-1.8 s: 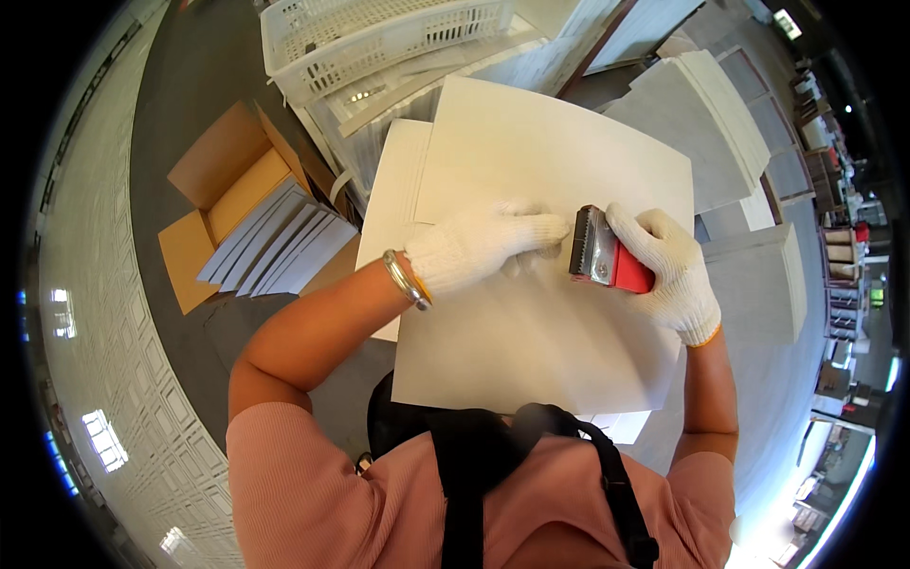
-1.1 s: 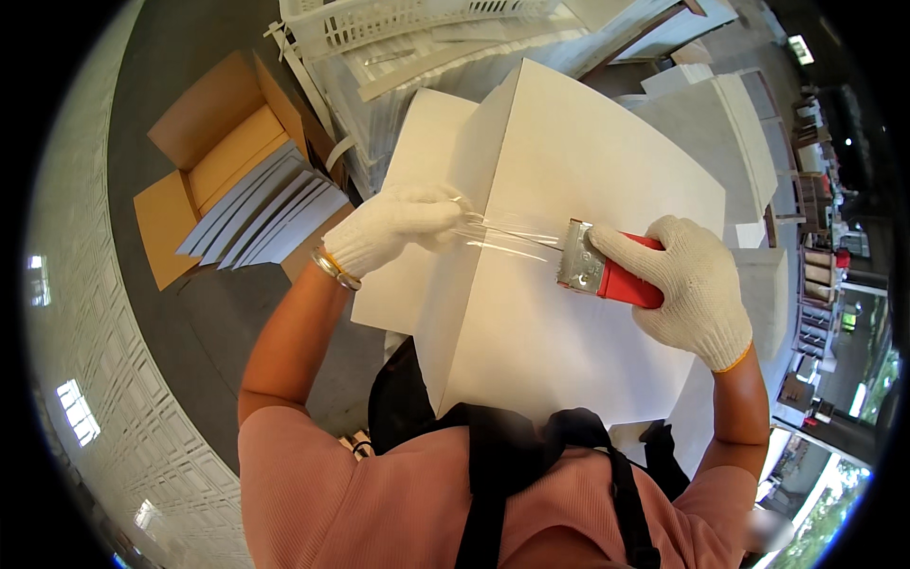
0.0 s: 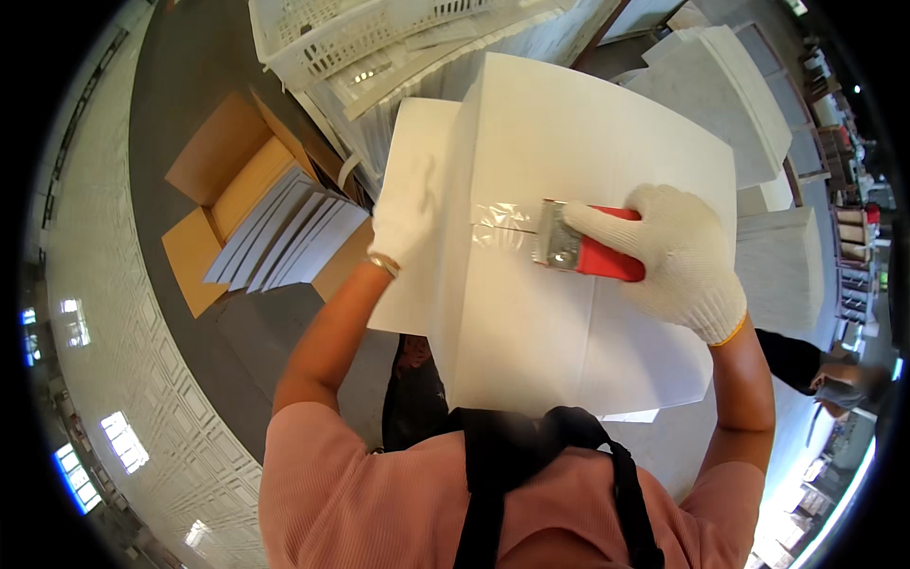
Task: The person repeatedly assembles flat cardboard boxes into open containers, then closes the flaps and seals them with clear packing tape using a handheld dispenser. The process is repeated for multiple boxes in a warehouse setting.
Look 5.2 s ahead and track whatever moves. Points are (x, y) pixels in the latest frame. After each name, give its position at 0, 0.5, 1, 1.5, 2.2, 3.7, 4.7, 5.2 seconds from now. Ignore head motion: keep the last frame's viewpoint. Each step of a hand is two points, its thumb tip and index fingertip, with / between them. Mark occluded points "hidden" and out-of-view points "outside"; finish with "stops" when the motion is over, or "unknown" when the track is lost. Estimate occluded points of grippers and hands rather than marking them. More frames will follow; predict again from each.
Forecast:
white cardboard box with brown interior: (569, 249) (623, 245) (663, 237) (667, 264) (658, 262) (629, 237) (586, 183) (586, 232)
red handheld tape dispenser: (593, 242) (475, 258) (593, 269) (726, 298) (666, 283) (676, 293) stops
left hand: (425, 191)/(422, 157) (701, 126)/(663, 120) (693, 134)/(671, 145) (685, 125)/(661, 124) (693, 137)/(701, 117) (626, 281)/(652, 234) (375, 42)/(434, 49) (489, 159)/(477, 121)
right hand: (630, 266)/(581, 218) (564, 269)/(531, 243) (665, 282)/(649, 264) (756, 315)/(750, 285) (700, 300)/(689, 273) (697, 258)/(708, 213) (853, 229)/(833, 179) (695, 282)/(687, 258)

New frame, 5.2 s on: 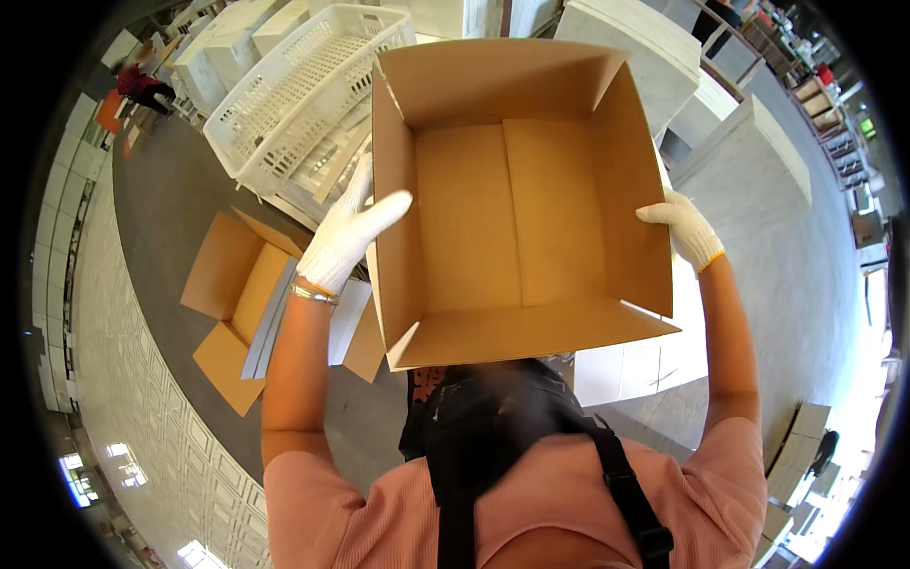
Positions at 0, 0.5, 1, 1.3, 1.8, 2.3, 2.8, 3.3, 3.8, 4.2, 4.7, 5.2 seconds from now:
white cardboard box with brown interior: (512, 211) (504, 220) (509, 235) (487, 231) (491, 223) (466, 255) (455, 261) (238, 295) (211, 305) (241, 307) (257, 310) (260, 306)
left hand: (392, 185)/(387, 164) (354, 227)/(349, 207) (315, 267)/(316, 272) (274, 239)/(254, 233) (399, 276)/(371, 254) (293, 357)/(299, 337) (331, 368)/(350, 369) (194, 479)/(205, 464) (184, 438)/(201, 438) (221, 417)/(236, 417) (248, 379)/(242, 384) (283, 363)/(275, 359)
right hand: (644, 208)/(634, 193) (681, 212)/(671, 214) (615, 124)/(606, 74) (541, 77)/(538, 61) (592, 67)/(598, 56) (621, 147)/(611, 153) (615, 144)/(609, 148) (400, 12)/(399, 11) (222, 160)/(236, 139) (258, 201)/(272, 189) (282, 204)/(293, 192) (285, 227)/(280, 204)

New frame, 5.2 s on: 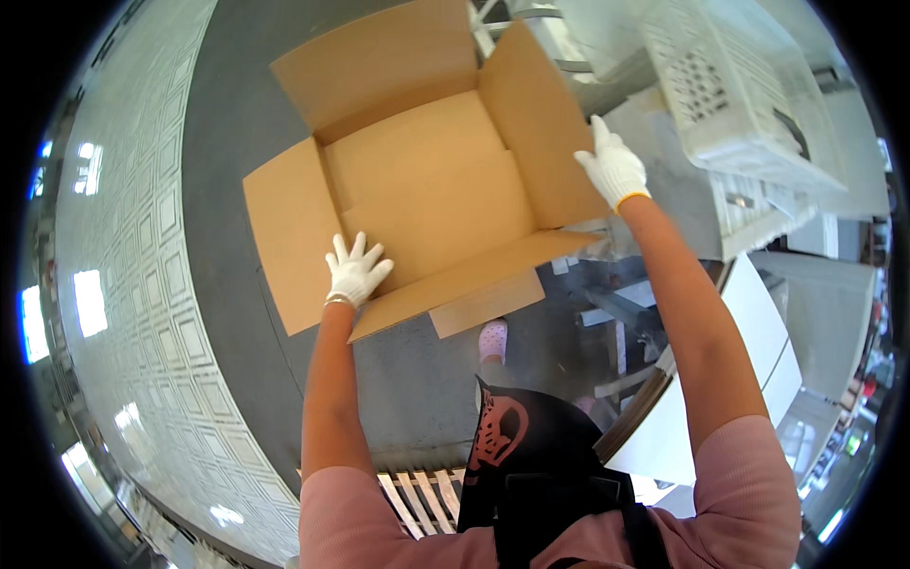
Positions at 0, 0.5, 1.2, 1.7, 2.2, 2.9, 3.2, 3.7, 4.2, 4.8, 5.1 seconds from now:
white cardboard box with brown interior: (429, 185) (492, 208) stops
red handheld tape dispenser: (746, 470) (746, 470) (735, 444) (740, 452) (753, 446) (759, 483) stops
white cardboard box with brown interior: (725, 377) (725, 377) (701, 393) (722, 416) (798, 462) (695, 422) (721, 377) (744, 339) (726, 357) (702, 420) (671, 429)
left hand: (385, 270)/(372, 248) (480, 332)/(459, 281) (639, 392)/(613, 348) (735, 433)/(711, 404) unknown
right hand: (578, 153)/(595, 120) (765, 402)/(787, 383) (742, 454)/(749, 447) (744, 462)/(750, 449) (753, 456)/(755, 450) (772, 504)/(788, 498) (825, 496)/(839, 488) unknown

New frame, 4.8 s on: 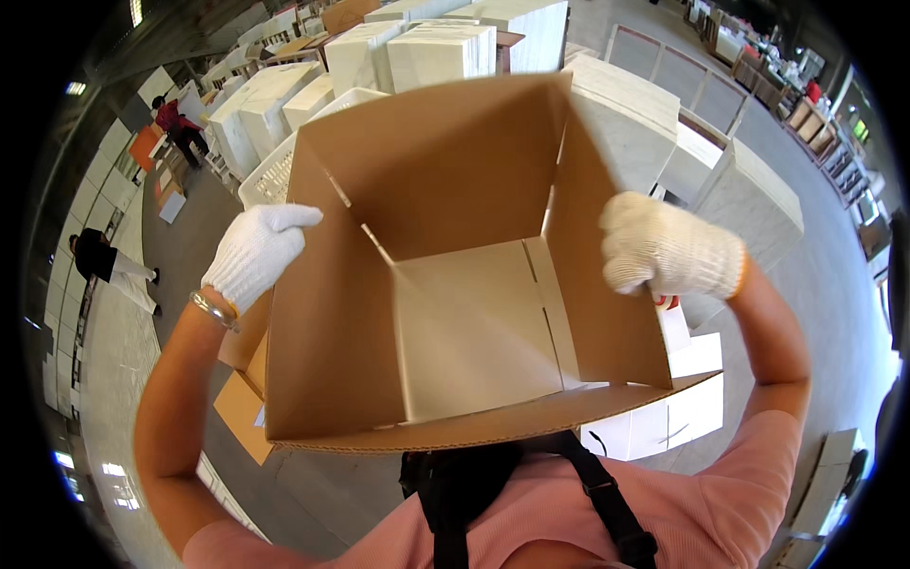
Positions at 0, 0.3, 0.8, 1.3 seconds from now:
white cardboard box with brown interior: (462, 277) (463, 317) (410, 327) (390, 293)
left hand: (291, 235)/(309, 217) (402, 254)/(399, 236) (427, 331)/(445, 294) (299, 240)/(355, 252)
right hand: (635, 276)/(648, 278) (501, 341)/(509, 345) (471, 407)/(442, 370) (503, 321)/(497, 290)

